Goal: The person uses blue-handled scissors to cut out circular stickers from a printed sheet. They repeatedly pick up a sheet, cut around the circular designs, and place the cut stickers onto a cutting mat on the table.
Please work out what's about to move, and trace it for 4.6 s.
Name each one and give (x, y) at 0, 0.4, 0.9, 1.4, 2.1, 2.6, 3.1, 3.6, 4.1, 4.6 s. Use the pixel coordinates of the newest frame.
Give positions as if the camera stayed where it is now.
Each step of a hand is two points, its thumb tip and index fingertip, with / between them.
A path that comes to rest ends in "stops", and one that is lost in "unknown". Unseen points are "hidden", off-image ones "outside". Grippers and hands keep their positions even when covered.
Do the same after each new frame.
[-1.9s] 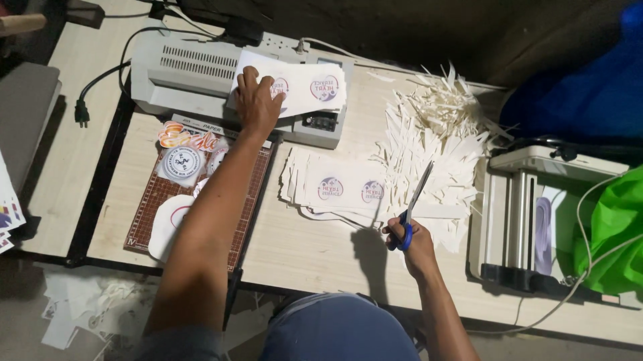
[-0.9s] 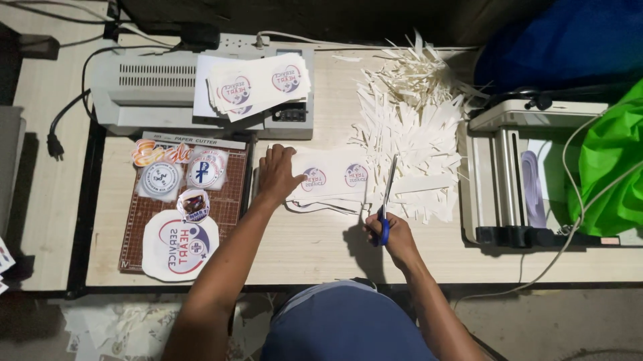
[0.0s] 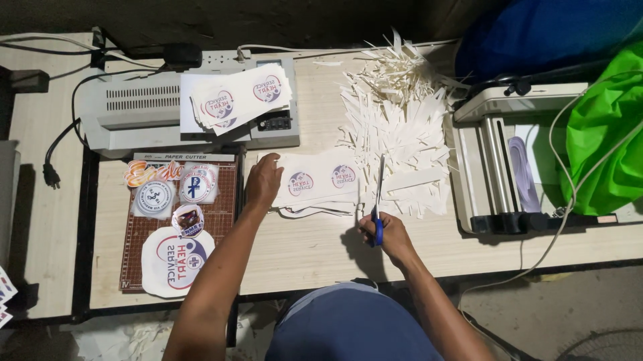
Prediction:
blue-handled scissors: (378, 209) (371, 206) (343, 176) (339, 175) (339, 177) (351, 180) (375, 180) (395, 171) (387, 167) (349, 210)
white sheet with two heart logos: (321, 180) (321, 180) (321, 180) (321, 180) (322, 185) (321, 174) (317, 170) (333, 174) (314, 178) (279, 153)
left hand: (282, 170)/(277, 157) (283, 173)/(280, 163) (295, 198)/(296, 185) (292, 210)/(296, 183) (302, 203)/(296, 188) (284, 184)/(293, 180) (303, 191)/(306, 182) (297, 181)/(281, 154) (353, 196)/(348, 181) (327, 159)/(319, 146)
right hand: (363, 221)/(362, 224) (357, 218)/(359, 221) (353, 195)/(355, 188) (350, 193)/(353, 185) (349, 193)/(352, 186) (344, 189)/(356, 188) (361, 179)/(355, 188) (371, 183)/(379, 192) (362, 179)/(363, 167) (333, 233)/(337, 230)

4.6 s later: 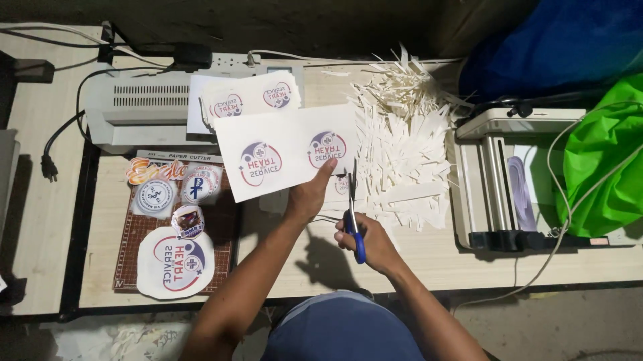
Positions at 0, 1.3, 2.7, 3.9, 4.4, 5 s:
blue-handled scissors: (352, 214) (377, 197) (412, 173) (361, 205) (368, 195) (371, 192)
white sheet with two heart logos: (288, 152) (323, 162) (367, 142) (343, 110) (360, 125) (360, 127)
left hand: (333, 161)/(326, 148) (362, 181)/(359, 173) (357, 187)/(358, 177) (344, 162)/(341, 155) (351, 173)/(347, 158) (353, 176)/(350, 163)
right hand: (335, 235)/(339, 232) (356, 211)/(359, 217) (385, 186)/(392, 186) (345, 222)/(349, 227) (351, 213)/(354, 217) (352, 208)/(359, 217)

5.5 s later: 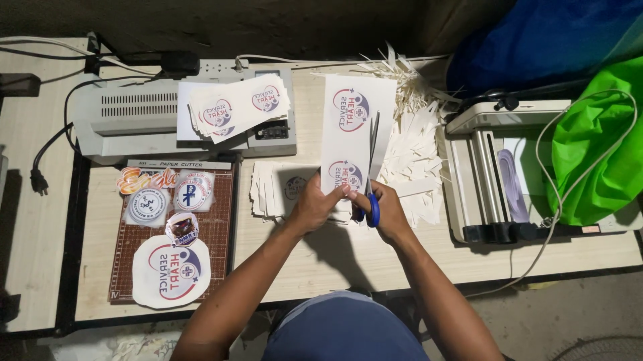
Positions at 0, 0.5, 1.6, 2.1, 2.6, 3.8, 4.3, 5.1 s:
blue-handled scissors: (369, 180) (374, 194) (450, 144) (416, 164) (364, 192) (362, 194) (381, 183) (368, 191)
white sheet with two heart logos: (355, 138) (354, 142) (372, 182) (340, 158) (296, 159) (307, 154) (321, 157) (327, 120)
left hand: (347, 187)/(347, 178) (349, 188)/(350, 176) (346, 217)/(345, 188) (319, 192)/(332, 183) (337, 165)/(336, 156) (350, 167)/(348, 159) (359, 174)/(358, 169) (339, 163)/(338, 156)
right hand: (348, 191)/(351, 198) (353, 192)/(354, 200) (415, 159)/(420, 153) (387, 175)/(388, 174) (346, 210)/(347, 207) (344, 211)/(347, 216) (361, 196)/(364, 203) (347, 210)/(351, 204)

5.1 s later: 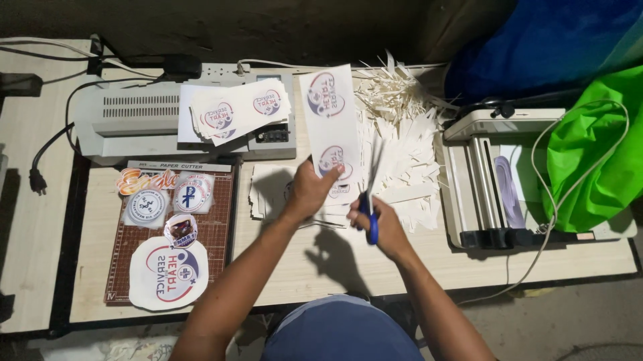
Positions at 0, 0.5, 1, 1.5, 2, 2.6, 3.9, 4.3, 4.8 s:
blue-handled scissors: (370, 196) (355, 207) (356, 207) (363, 195) (366, 195) (372, 195) (380, 195) (391, 184) (378, 190)
white sheet with two heart logos: (331, 125) (331, 114) (331, 116) (344, 132) (345, 140) (352, 148) (340, 183) (284, 136) (239, 107)
left hand: (342, 168)/(341, 161) (338, 160)/(336, 157) (340, 162)/(337, 153) (348, 175)/(344, 161) (349, 182)/(345, 169) (354, 191)/(349, 177) (327, 164)/(328, 158) (251, 147)/(249, 143) (219, 123)/(195, 109)
right hand: (349, 214)/(353, 209) (339, 226)/(344, 226) (339, 225)/(346, 231) (344, 213)/(347, 218) (345, 212)/(348, 217) (351, 196)/(352, 206) (362, 220)/(369, 219) (372, 199)/(371, 201) (361, 205)/(362, 208)

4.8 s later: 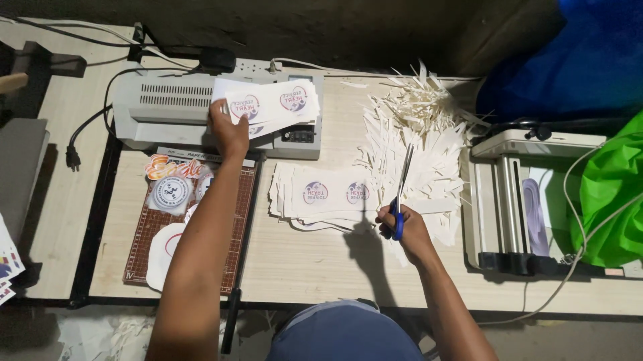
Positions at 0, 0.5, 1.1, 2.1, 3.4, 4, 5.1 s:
blue-handled scissors: (399, 199) (398, 207) (389, 217) (417, 217) (362, 219) (369, 213) (403, 209)
white sheet with two heart logos: (336, 193) (336, 193) (336, 193) (379, 179) (308, 157) (316, 158) (348, 166)
left hand: (246, 116)/(224, 101) (280, 145)/(277, 140) (307, 194)/(293, 179) (354, 178)/(352, 171) (351, 170)/(347, 158) (360, 171)/(357, 160) (381, 194)/(378, 189)
right hand: (380, 211)/(380, 214) (382, 218)/(380, 222) (374, 231)/(373, 234) (404, 219)/(397, 222) (345, 239)/(349, 237) (351, 230)/(356, 236) (384, 219)/(382, 223)

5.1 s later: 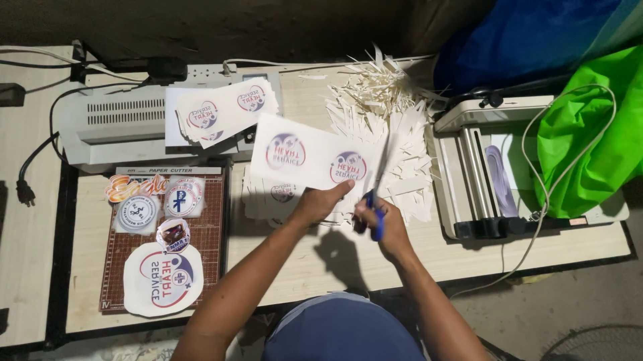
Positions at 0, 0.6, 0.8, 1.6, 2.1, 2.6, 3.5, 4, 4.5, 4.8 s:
blue-handled scissors: (375, 195) (387, 175) (382, 177) (340, 213) (344, 208) (346, 205) (355, 196) (360, 186) (364, 189) (373, 175)
white sheet with two heart logos: (315, 159) (320, 148) (335, 157) (312, 117) (318, 115) (326, 119) (334, 135) (339, 145) (341, 149) (350, 154)
left hand: (351, 183)/(349, 179) (329, 193)/(330, 187) (330, 197)/(335, 190) (315, 162)/(311, 151) (320, 161)/(315, 152) (324, 165)/(319, 151) (335, 177)/(330, 165) (338, 188)/(337, 175) (339, 192)/(338, 177) (345, 197)/(345, 182)
right hand: (357, 207)/(357, 212) (364, 189)/(365, 184) (358, 193)/(363, 191) (324, 235)/(329, 234) (328, 228)/(332, 232) (331, 224)/(335, 229) (337, 212)/(341, 219) (341, 196)/(339, 203) (344, 199)/(342, 202) (354, 184)/(350, 183)

